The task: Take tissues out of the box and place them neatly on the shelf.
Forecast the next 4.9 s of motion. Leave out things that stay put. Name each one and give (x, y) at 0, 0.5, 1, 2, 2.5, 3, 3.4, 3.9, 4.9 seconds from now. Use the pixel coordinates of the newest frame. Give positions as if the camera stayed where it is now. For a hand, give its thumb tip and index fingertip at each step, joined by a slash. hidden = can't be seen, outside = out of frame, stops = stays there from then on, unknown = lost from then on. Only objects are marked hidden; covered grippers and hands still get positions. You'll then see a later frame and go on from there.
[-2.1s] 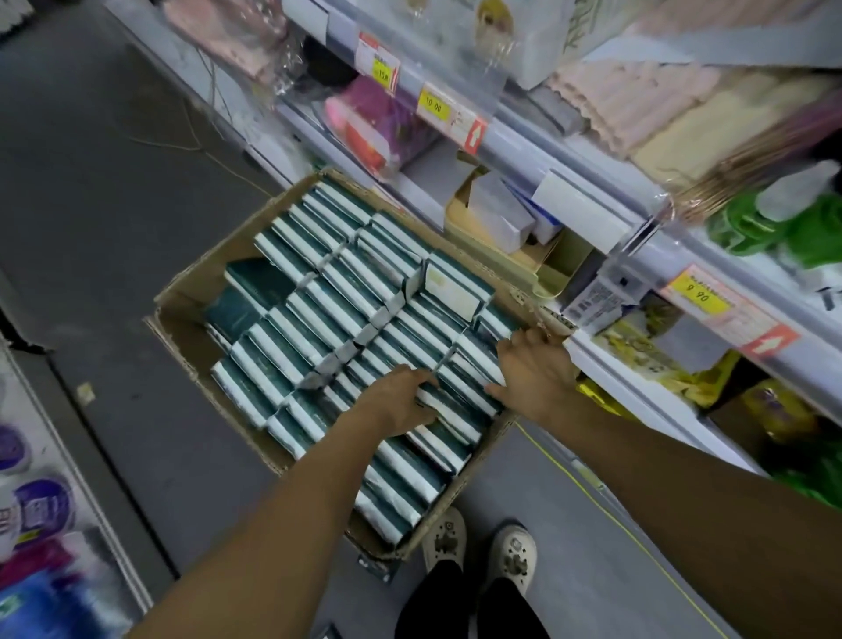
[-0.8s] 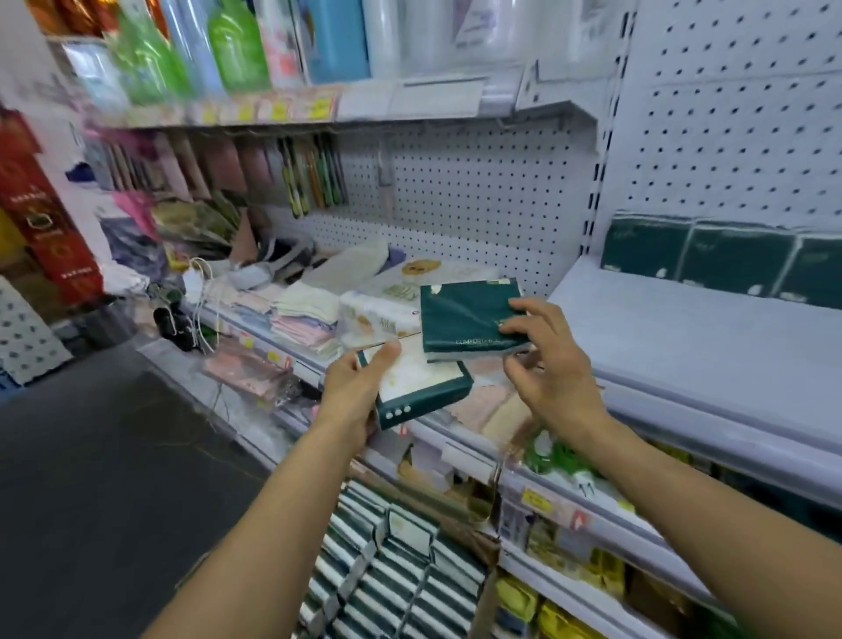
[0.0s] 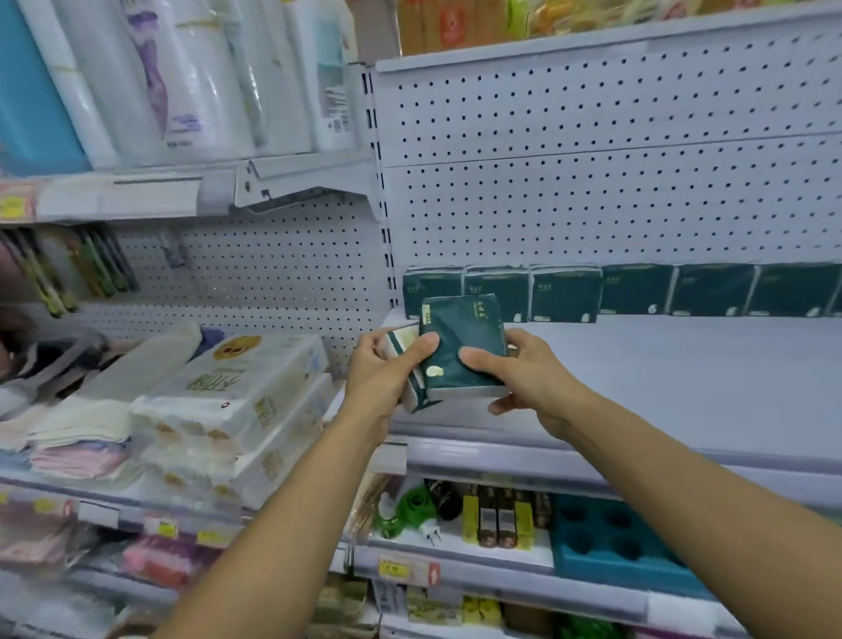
green tissue pack: (462, 345) (653, 340) (642, 307) (636, 293) stops
green tissue pack: (405, 366) (520, 338) (549, 330) (601, 299) (661, 314) (744, 308) (717, 298) (715, 297) hidden
left hand: (434, 336)/(406, 337) (509, 310)/(480, 309) (539, 306)/(516, 305) (554, 267)/(577, 293) (674, 289)/(643, 268) (643, 308)/(643, 256) (631, 314)/(634, 268) (646, 307)/(644, 257) (377, 528)/(340, 463)
right hand: (462, 344)/(474, 344) (667, 341)/(668, 301) (658, 315)/(649, 276) (635, 292)/(631, 287) (674, 320)/(694, 251) (767, 304)/(790, 277) (740, 298)/(764, 261) (737, 297)/(753, 264) (438, 508)/(437, 453)

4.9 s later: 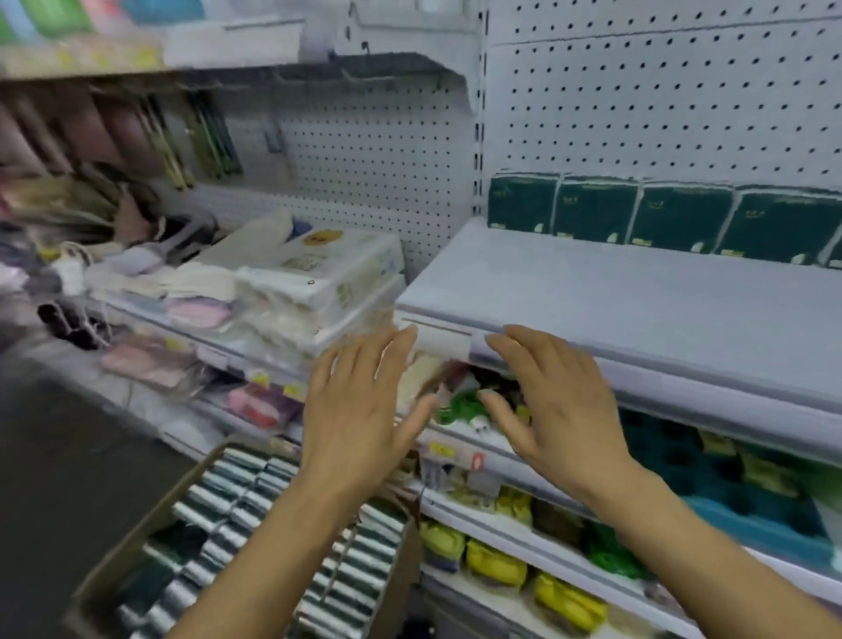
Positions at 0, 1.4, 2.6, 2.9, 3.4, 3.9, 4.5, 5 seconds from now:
green tissue pack: hidden (329, 621) (358, 317) (511, 247) outside outside outside outside
green tissue pack: hidden outside (324, 371) (448, 302) (806, 261) outside outside outside
left hand: (431, 391)/(405, 332) outside/(307, 628) (300, 325)/(314, 324) (448, 259)/(449, 265) (823, 242)/(807, 238) outside outside outside
right hand: (491, 386)/(498, 341) (342, 621)/(355, 611) (412, 351)/(385, 318) (540, 295)/(546, 233) outside outside outside outside

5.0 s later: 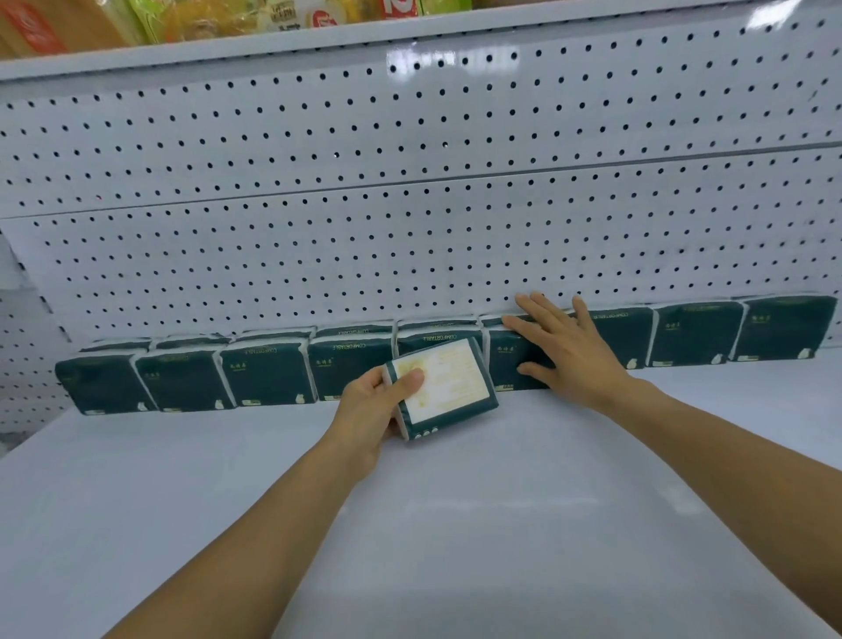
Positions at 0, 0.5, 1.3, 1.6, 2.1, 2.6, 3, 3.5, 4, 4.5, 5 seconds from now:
green tissue pack: (442, 387) (498, 370) (632, 387) (634, 352) (616, 350) (624, 346) stops
left hand: (420, 374)/(418, 368) (425, 330)/(464, 362) (593, 355)/(568, 326) (528, 374)/(530, 306) (524, 367)/(529, 307) (544, 369)/(527, 300) (381, 525)/(354, 437) outside unknown
right hand: (518, 364)/(507, 314) (527, 372)/(528, 345) (634, 386)/(650, 350) (644, 353)/(670, 339) (624, 349)/(656, 343) (643, 366)/(676, 319) (500, 511)/(505, 428) outside outside outside outside

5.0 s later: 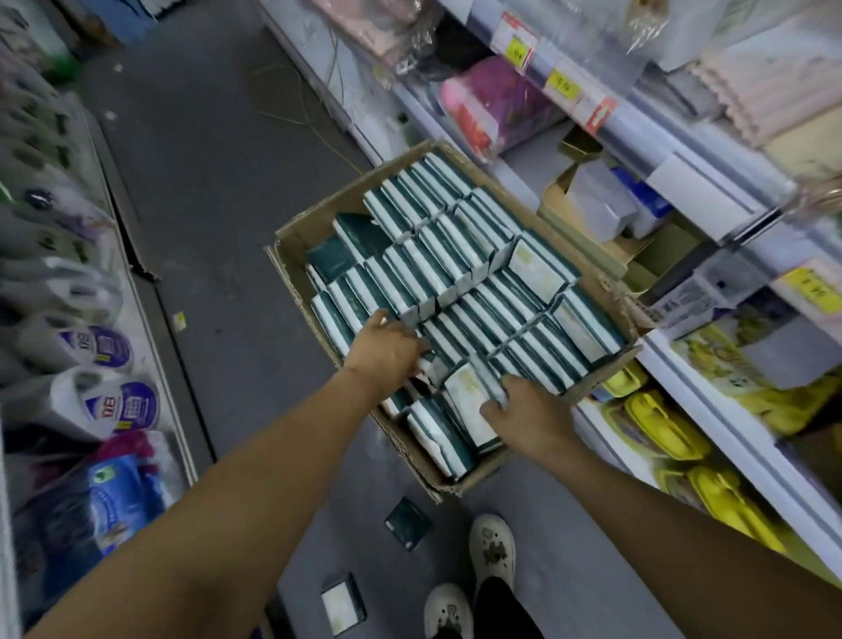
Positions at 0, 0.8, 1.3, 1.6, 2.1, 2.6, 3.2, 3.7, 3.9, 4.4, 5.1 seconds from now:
green tissue pack: (476, 402) outside hidden hidden hidden hidden hidden hidden hidden hidden hidden
green tissue pack: (424, 369) (763, 423) hidden hidden hidden hidden hidden hidden hidden hidden hidden
left hand: (414, 362)/(426, 346) outside unknown

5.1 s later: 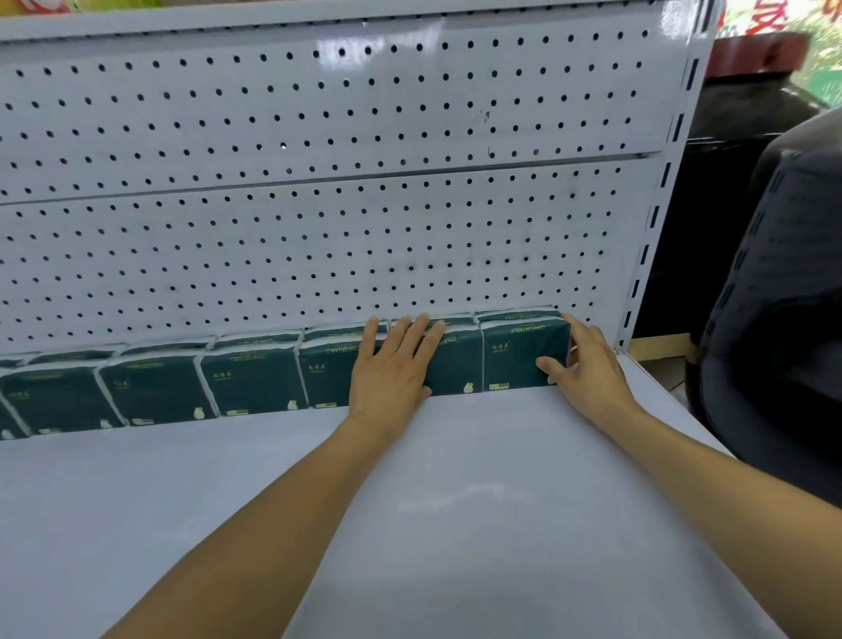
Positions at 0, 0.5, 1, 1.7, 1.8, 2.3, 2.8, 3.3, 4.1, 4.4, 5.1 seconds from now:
left hand: (432, 376)/(437, 311) (433, 376)/(413, 301) outside unknown
right hand: (542, 357)/(554, 313) (532, 355)/(559, 302) outside/(98, 530) unknown

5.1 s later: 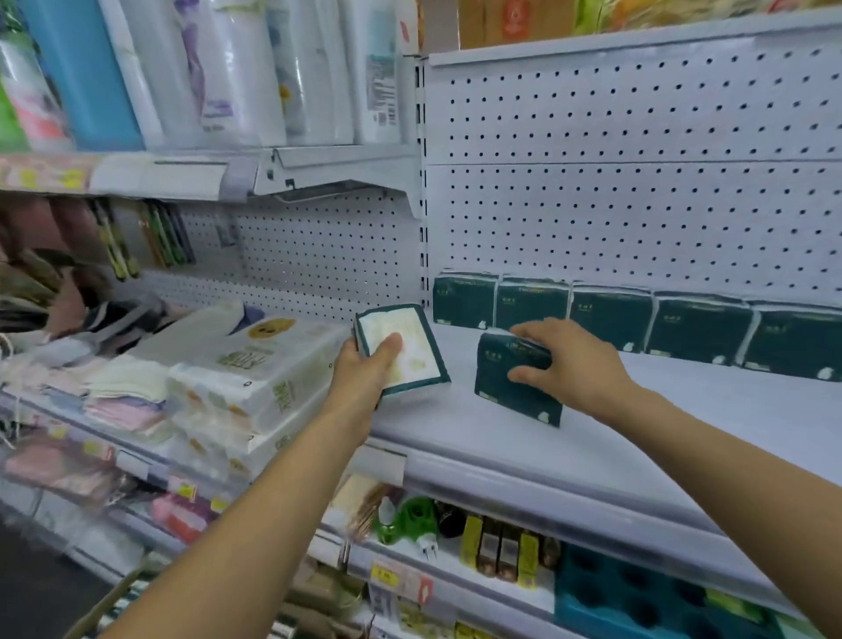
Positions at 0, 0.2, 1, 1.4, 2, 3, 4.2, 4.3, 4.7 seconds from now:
green tissue pack: (518, 378) (510, 363) (454, 303) (452, 279) (452, 279) (463, 309) (449, 336) (449, 336) hidden
green tissue pack: (401, 350) (402, 332) (392, 326) (420, 314) (475, 314) (528, 320) (522, 344) (522, 344) hidden
left hand: (397, 335)/(385, 334) (399, 317)/(388, 316) (384, 302)/(385, 308) (403, 295)/(414, 300) (440, 288)/(445, 287) (464, 320)/(437, 271) (316, 629)/(288, 558) outside/(225, 604) outside
right hand: (508, 369)/(512, 327) (505, 367)/(502, 319) (457, 310)/(457, 272) (446, 346)/(433, 300) (499, 323)/(505, 320) (546, 321)/(567, 319) (390, 603)/(392, 538) outside/(357, 576) outside

